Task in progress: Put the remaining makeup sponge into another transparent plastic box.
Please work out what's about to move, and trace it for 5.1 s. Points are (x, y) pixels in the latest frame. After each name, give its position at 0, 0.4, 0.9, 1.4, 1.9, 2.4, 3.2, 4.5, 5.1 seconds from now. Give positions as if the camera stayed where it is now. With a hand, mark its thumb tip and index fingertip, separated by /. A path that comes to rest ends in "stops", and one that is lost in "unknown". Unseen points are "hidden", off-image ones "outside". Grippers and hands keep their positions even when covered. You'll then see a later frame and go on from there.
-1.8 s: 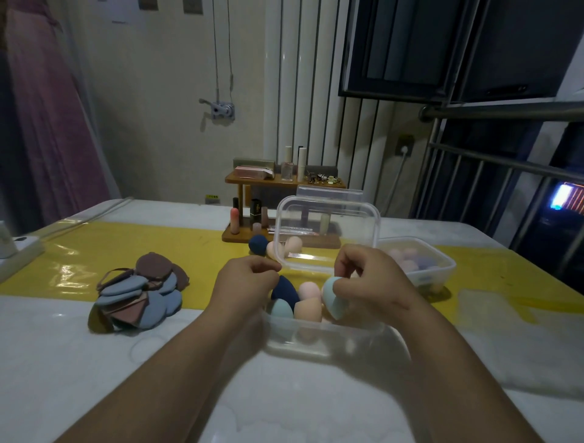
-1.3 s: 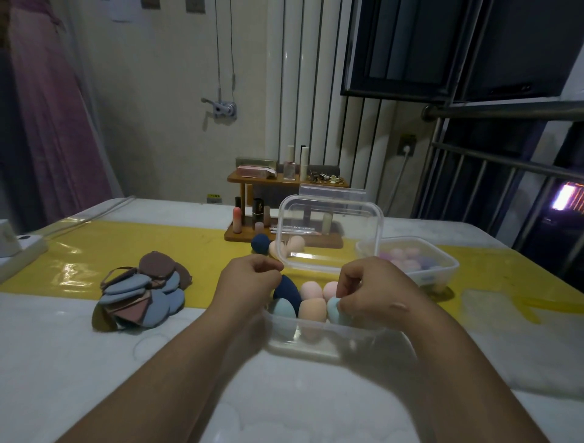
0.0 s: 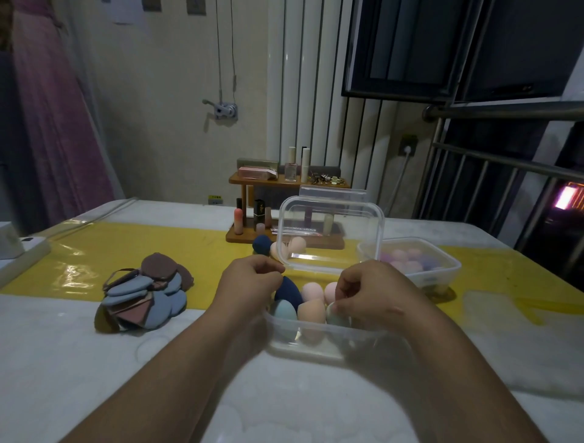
clear plastic box with hinged lid: (325, 326) (317, 325) (268, 311) (247, 297) stops
light teal makeup sponge: (336, 315) (252, 281) stops
pale pink makeup sponge: (297, 246) (297, 246) (297, 246) (297, 246) (293, 246) (304, 234) (273, 264) (264, 273) (258, 267)
left hand: (274, 279)/(286, 269) (267, 277)/(278, 273) (214, 269)/(222, 270) (191, 261)/(201, 261) (188, 264)/(199, 262) (189, 262)/(198, 262) (190, 262)/(198, 263) (191, 263)/(198, 261) (191, 261)/(195, 258)
right hand: (329, 302)/(340, 305) (338, 275)/(335, 283) (340, 268)/(332, 265) (314, 279)/(310, 261) (292, 264)/(290, 240) (303, 238)/(307, 237) (278, 267)/(279, 255) (281, 267)/(276, 272) (276, 262)/(278, 237)

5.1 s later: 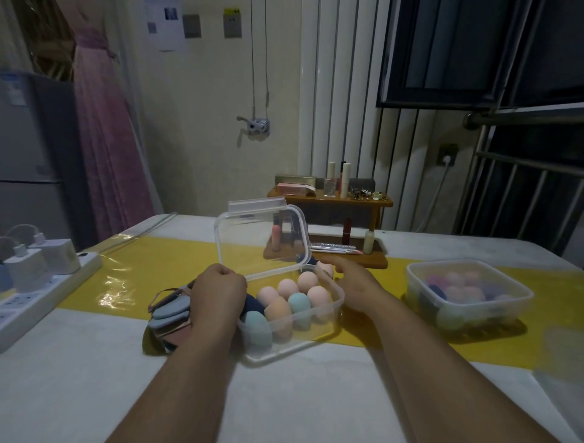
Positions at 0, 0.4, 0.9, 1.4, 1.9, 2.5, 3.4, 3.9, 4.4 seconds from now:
clear plastic box with hinged lid: (287, 316) (287, 318) (299, 320) (302, 323) (302, 324) (302, 324) (303, 321) (294, 318) (291, 315)
pale pink makeup sponge: (325, 270) (331, 266) (323, 259) (281, 313) (276, 324) (273, 341) (273, 342) (280, 343) (280, 343)
left hand: (234, 281)/(238, 278) (233, 280)/(237, 279) (257, 282)/(264, 277) (257, 282)/(265, 276) (257, 281)/(263, 278) (257, 281)/(265, 275) (256, 283)/(264, 277) (244, 281)/(254, 273) (239, 279)/(240, 278)
right hand: (319, 283)/(320, 256) (332, 265)/(329, 259) (315, 264)/(320, 243) (276, 312)/(272, 302) (267, 316)/(280, 315) (277, 311)/(275, 311) (271, 295)/(281, 316) (334, 259)/(328, 273) (332, 281)/(329, 259)

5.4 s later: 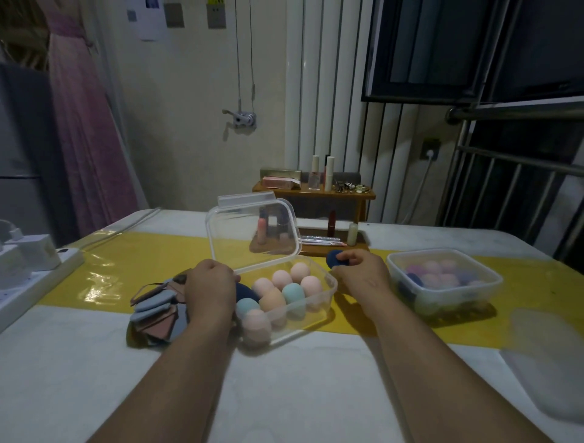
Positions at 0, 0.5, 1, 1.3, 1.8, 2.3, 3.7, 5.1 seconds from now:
clear plastic box with hinged lid: (280, 307) (305, 313) (307, 315) (308, 316) (308, 316) (307, 316) (307, 316) (312, 310)
navy blue makeup sponge: (336, 259) (335, 251) (311, 290) (303, 305) (302, 321) (300, 329) (300, 329) (301, 311)
left hand: (229, 271)/(230, 272) (253, 284)/(263, 271) (259, 280)/(270, 267) (259, 278)/(271, 267) (261, 279)/(272, 267) (261, 279)/(271, 267) (267, 276)/(274, 266) (241, 236)/(270, 237)
right hand: (333, 269)/(335, 254) (336, 258)/(334, 243) (316, 281)/(304, 268) (308, 295)/(295, 297) (313, 307)/(306, 305) (293, 310)/(299, 301) (292, 309)/(297, 308) (373, 228)/(355, 237)

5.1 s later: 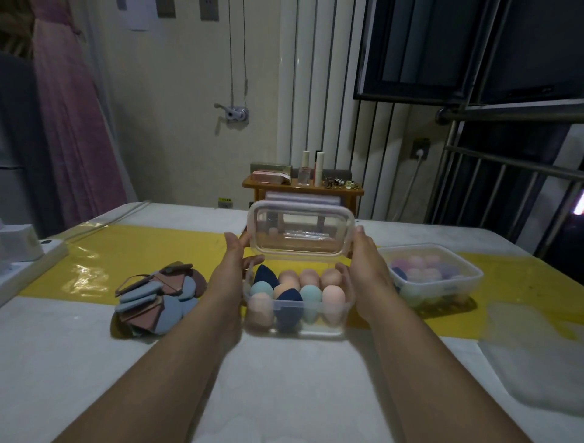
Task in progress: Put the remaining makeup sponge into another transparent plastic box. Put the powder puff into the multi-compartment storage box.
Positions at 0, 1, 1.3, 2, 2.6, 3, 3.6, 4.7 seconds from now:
clear plastic box with hinged lid: (297, 302) (295, 290) (295, 288) (296, 278) (259, 256) stops
closed plastic box of assorted sponges: (429, 276) (429, 276) (429, 276) (429, 276) (429, 276) (430, 274) (388, 264) (350, 257)
left hand: (228, 228)/(258, 230) (283, 281)/(278, 257) (276, 302)/(278, 260) (249, 265)/(248, 257) (227, 265)/(222, 237) (269, 273)/(264, 234) (289, 279)/(284, 238) (293, 264)/(285, 234)
right hand: (359, 223)/(342, 232) (305, 305)/(313, 265) (309, 312)/(313, 263) (323, 277)/(322, 261) (289, 286)/(285, 247) (350, 256)/(350, 233) (343, 281)/(339, 236) (336, 265)/(331, 235)

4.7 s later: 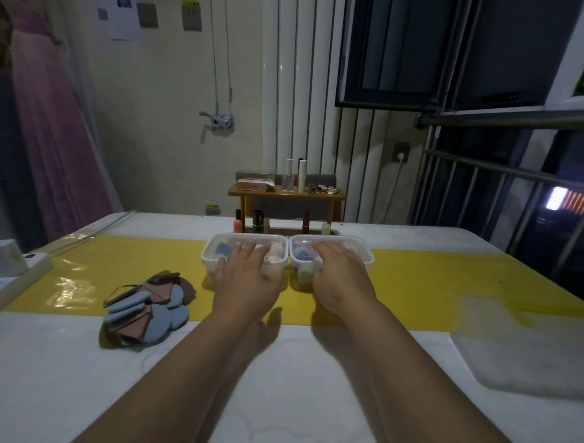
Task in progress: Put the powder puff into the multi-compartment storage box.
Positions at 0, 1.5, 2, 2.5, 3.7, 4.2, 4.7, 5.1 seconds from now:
clear compartment box with yellow handle: (522, 347) (477, 354) (281, 323) (285, 315) (287, 302) (283, 309) (279, 317) (281, 314)
left hand: (278, 268)/(270, 240) (346, 303)/(352, 304) (229, 278)/(245, 259) (285, 316)/(274, 286) (260, 271)/(242, 263) (216, 257)/(223, 246) (209, 282)/(207, 267) (220, 286)/(226, 258)
right hand: (319, 267)/(314, 240) (414, 302)/(397, 298) (288, 290)/(279, 284) (293, 320)/(297, 274) (324, 288)/(324, 262) (320, 290)/(319, 258) (319, 304)/(319, 268) (320, 300)/(319, 270)

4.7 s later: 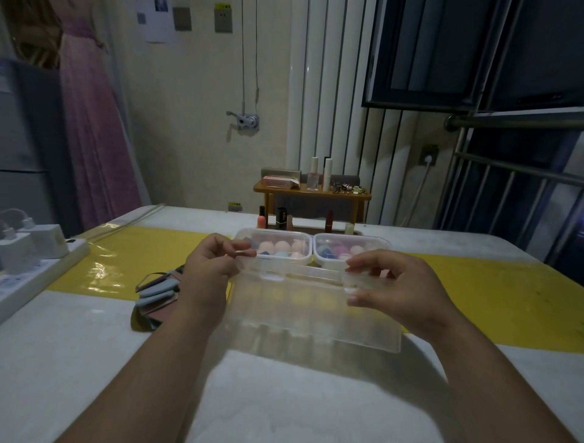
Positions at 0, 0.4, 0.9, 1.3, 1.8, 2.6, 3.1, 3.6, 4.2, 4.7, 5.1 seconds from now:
clear compartment box with yellow handle: (313, 306) (315, 303) (315, 325) (314, 330) (315, 321) (314, 319) (311, 317) (313, 318) (313, 318) (314, 318) (332, 327)
pile of blue and brown powder puffs: (161, 300) (161, 300) (161, 300) (161, 300) (161, 300) (161, 300) (161, 300) (184, 297) (185, 298) (189, 308) (217, 322)
left hand: (236, 273)/(234, 258) (246, 278)/(253, 250) (244, 249)/(228, 255) (239, 280)/(238, 267) (246, 280)/(253, 252) (243, 263)/(247, 246) (231, 284)/(207, 253) (218, 287)/(209, 270) (212, 284)/(207, 276) (211, 291)/(205, 285) (262, 298)/(262, 281)
right hand: (345, 301)/(346, 265) (346, 298)/(347, 267) (356, 266)/(380, 241) (380, 263)/(406, 276) (383, 279)/(381, 270) (382, 267)/(373, 259) (292, 271)/(289, 260) (287, 282)/(288, 273) (286, 283)/(287, 276) (288, 284)/(291, 278) (318, 292)/(331, 295)

